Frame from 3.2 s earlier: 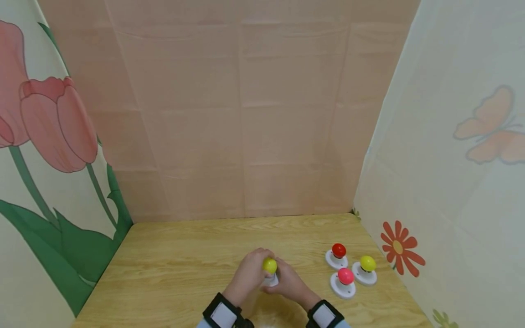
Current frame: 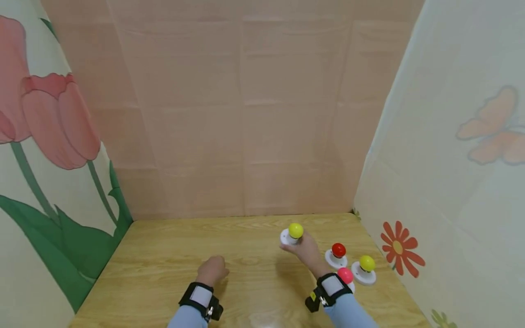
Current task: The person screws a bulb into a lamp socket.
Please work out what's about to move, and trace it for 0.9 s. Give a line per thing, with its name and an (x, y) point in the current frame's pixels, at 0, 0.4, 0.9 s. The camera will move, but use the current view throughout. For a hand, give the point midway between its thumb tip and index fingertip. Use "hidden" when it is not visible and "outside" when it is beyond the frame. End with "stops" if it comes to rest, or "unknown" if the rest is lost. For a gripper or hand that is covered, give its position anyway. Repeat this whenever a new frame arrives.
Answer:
yellow bulb: (295, 231) (308, 242) hidden
white lamp socket: (290, 239) (303, 249) hidden
right hand: (300, 240) (313, 249) unknown

